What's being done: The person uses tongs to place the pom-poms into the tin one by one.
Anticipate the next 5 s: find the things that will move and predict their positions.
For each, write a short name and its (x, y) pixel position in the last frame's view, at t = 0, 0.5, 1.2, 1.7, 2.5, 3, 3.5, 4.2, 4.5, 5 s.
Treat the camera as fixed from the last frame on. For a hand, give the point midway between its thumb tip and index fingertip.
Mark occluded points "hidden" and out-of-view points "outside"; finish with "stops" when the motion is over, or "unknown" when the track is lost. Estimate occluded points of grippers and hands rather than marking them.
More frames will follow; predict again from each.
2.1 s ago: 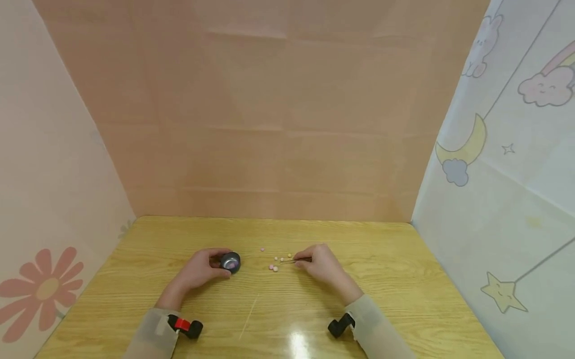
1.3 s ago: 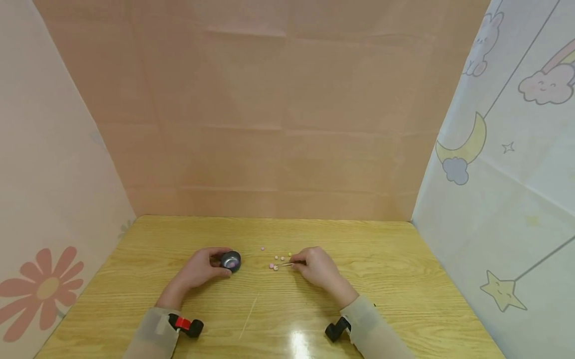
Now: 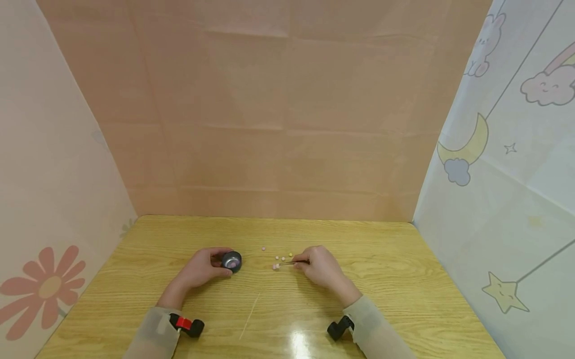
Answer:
small metal tongs: (291, 263) (293, 260) (293, 259) (290, 261) (266, 262) (260, 259) (251, 257) (250, 257) (254, 257) (257, 260)
pale pink pom-pom: (275, 266) (277, 263) (277, 261) (275, 263) (248, 264) (242, 261) (235, 259) hidden hidden hidden
right hand: (296, 266) (297, 264) (297, 264) (293, 264) (269, 266) (261, 263) (252, 262) (254, 261) (257, 262) (260, 265)

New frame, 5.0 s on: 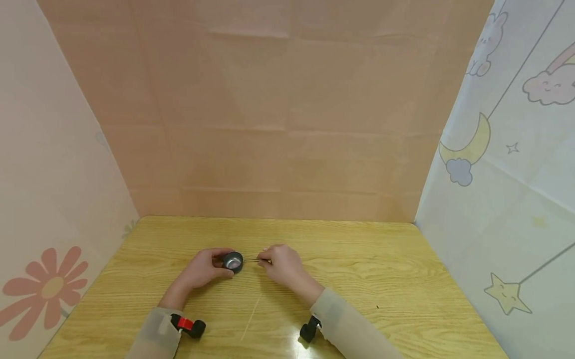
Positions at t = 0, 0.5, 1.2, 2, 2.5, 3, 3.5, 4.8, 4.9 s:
small metal tongs: (257, 260) (260, 258) (278, 255) (289, 256) (294, 258) (300, 257) (294, 261) stops
right hand: (260, 265) (264, 263) (280, 260) (290, 261) (295, 262) (302, 262) (297, 266) stops

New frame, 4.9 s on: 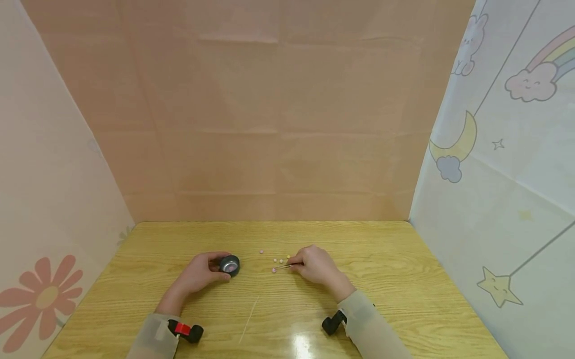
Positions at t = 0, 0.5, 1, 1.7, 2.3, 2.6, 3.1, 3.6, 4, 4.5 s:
small metal tongs: (288, 265) (289, 265) (288, 265) (286, 264) (274, 264) (270, 262) (256, 259) (247, 259) stops
pink pom-pom: (274, 270) (274, 270) (274, 270) (272, 268) (259, 267) (254, 265) (241, 261) (234, 261) (231, 262) hidden
right hand: (291, 270) (291, 270) (291, 269) (289, 267) (278, 267) (272, 266) (258, 262) (248, 262) stops

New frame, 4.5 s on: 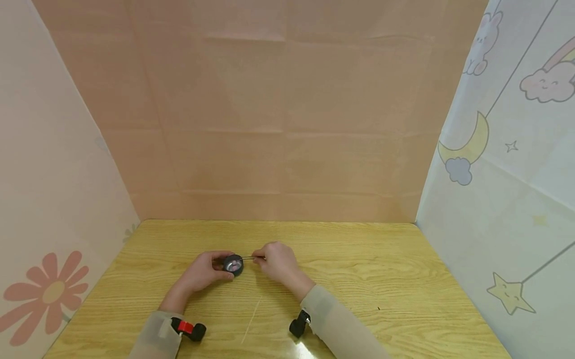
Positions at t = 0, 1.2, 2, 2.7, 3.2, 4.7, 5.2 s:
small metal tongs: (252, 257) (251, 259) (251, 260) (268, 259) (292, 255) (305, 258) (306, 257)
right hand: (255, 261) (255, 264) (254, 265) (271, 263) (296, 260) (309, 263) (309, 262)

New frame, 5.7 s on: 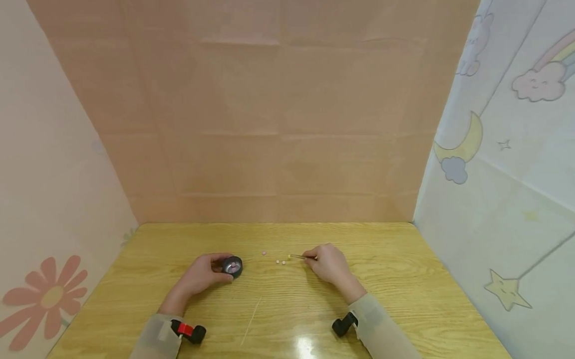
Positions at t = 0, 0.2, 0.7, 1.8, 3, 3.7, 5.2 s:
small metal tongs: (304, 256) (301, 256) (288, 258) (255, 263) (252, 264) (257, 266) (298, 258)
small yellow pom-pom: (289, 256) (287, 255) (273, 257) (239, 264) stops
right hand: (307, 261) (304, 260) (290, 263) (256, 267) (255, 269) (257, 270) (300, 263)

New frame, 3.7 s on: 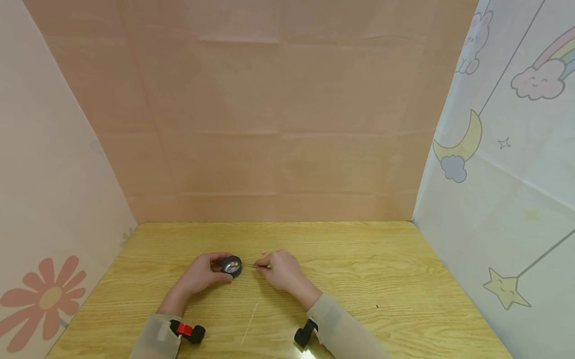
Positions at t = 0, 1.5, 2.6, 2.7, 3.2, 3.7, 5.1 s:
small metal tongs: (256, 265) (298, 257) (297, 262) (296, 262) (295, 262) (296, 261) (271, 260)
small whitish pom-pom: (283, 262) (283, 262) (283, 262) (283, 262) (283, 262) (283, 262) (255, 259)
right hand: (257, 270) (299, 262) (300, 266) (300, 266) (300, 267) (300, 267) (271, 265)

